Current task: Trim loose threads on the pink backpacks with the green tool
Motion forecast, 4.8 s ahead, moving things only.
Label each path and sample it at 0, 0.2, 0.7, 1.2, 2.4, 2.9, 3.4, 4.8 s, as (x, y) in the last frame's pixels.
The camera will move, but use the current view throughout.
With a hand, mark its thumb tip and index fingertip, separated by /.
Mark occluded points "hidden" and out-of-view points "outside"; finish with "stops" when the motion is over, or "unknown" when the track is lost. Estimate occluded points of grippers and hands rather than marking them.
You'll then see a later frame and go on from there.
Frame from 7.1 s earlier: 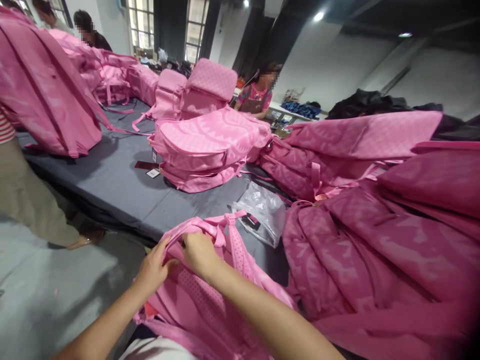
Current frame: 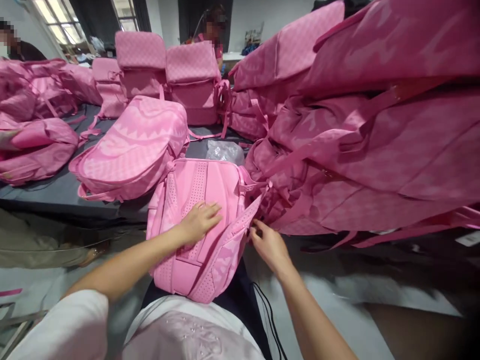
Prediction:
pink backpack: (199, 228) (201, 220) (200, 210) (202, 205) (196, 198) hidden hidden (202, 228)
green thread trimming tool: (253, 232) (275, 256) (248, 210) (255, 221) (246, 213) (250, 214) (253, 214) (215, 211)
left hand: (208, 220)/(218, 216) (232, 203)/(234, 199) (235, 209)/(228, 203) (228, 211)/(229, 197) (227, 210)/(224, 208) unknown
right hand: (254, 225)/(252, 220) (283, 227)/(268, 229) (244, 214)/(249, 204) (244, 214)/(249, 216) (233, 207)/(233, 211) unknown

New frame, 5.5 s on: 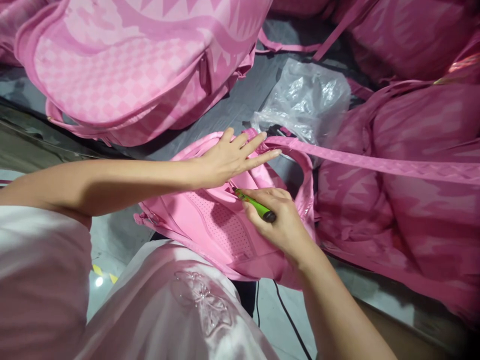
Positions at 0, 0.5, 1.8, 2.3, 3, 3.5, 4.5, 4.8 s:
pink backpack: (229, 215) (228, 209) (222, 206) (222, 207) (227, 216) (230, 223) (230, 218) (229, 215)
green thread trimming tool: (254, 204) (248, 203) (238, 202) (241, 203) (232, 203) (225, 203) (208, 191) (211, 191)
left hand: (235, 173)/(278, 152) (239, 170)/(274, 135) (240, 170)/(270, 133) (238, 168)/(270, 134) (210, 183)/(245, 128) (198, 169)/(235, 133) (192, 160)/(234, 133) (193, 158)/(234, 133)
right hand: (244, 202)/(235, 194) (240, 203)/(237, 196) (232, 197)/(227, 189) (234, 198)/(225, 191) (229, 202)/(219, 189) (219, 205)/(212, 192) (204, 190)/(199, 178) (204, 189)/(199, 177)

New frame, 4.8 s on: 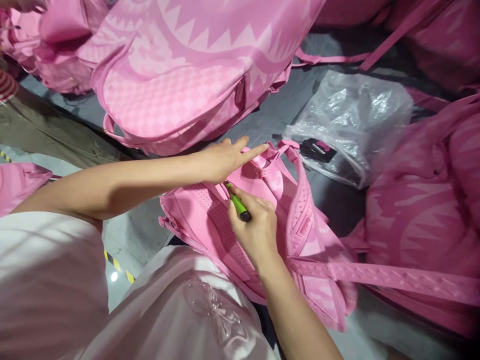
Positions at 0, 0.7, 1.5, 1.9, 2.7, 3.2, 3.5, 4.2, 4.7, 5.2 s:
pink backpack: (255, 230) (254, 229) (244, 227) (246, 222) (246, 231) (243, 264) (239, 243) (237, 232) (238, 229) (235, 228)
green thread trimming tool: (238, 203) (240, 203) (379, 206) (367, 179) (353, 149) (293, 242) (286, 211) (232, 195) (218, 172) (214, 176)
small black tag: hidden hidden hidden (322, 140) (338, 127) (265, 222) (251, 189) hidden hidden hidden
left hand: (221, 169)/(266, 146) (222, 168)/(267, 145) (219, 160)/(265, 144) (215, 163)/(262, 147) (237, 169)/(263, 143) (251, 211)/(262, 211) (215, 196)/(219, 184) (203, 187)/(199, 159) stops
right hand: (231, 201)/(226, 188) (232, 200)/(225, 187) (319, 175)/(306, 164) (315, 149)/(324, 142) (354, 147)/(342, 141) (274, 219)/(266, 209) (277, 201)/(263, 197) (236, 195)/(231, 200) (211, 174)/(208, 175) (207, 178)/(207, 174)

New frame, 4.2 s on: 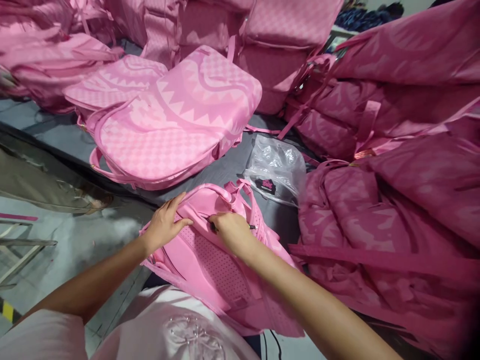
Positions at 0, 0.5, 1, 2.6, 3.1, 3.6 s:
pink backpack: (221, 260) (223, 259) (220, 259) hidden hidden outside
green thread trimming tool: (214, 226) (202, 206) (199, 210) hidden hidden (357, 147)
right hand: (217, 226)/(213, 230) (197, 208)/(194, 209) (194, 211)/(193, 207) unknown

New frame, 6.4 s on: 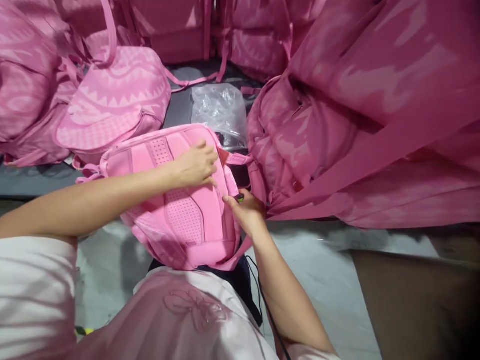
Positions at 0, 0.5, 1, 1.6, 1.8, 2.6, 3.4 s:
pink backpack: (176, 195) (174, 194) (171, 194) (171, 194) (170, 192) (177, 196) (183, 222)
green thread trimming tool: (239, 198) (246, 206) (245, 193) (242, 192) (243, 192) (242, 192) (186, 212)
left hand: (215, 183)/(204, 170) (218, 197)/(214, 181) (214, 193)/(211, 189) (215, 191)/(213, 189) (215, 189)/(214, 187) (215, 190)/(212, 182) (161, 198)/(156, 200)
right hand: (225, 196)/(233, 195) (250, 183)/(240, 192) (229, 186)/(235, 189) (225, 186)/(231, 188) (226, 186)/(232, 189) (226, 185)/(232, 186) (180, 213)/(168, 205)

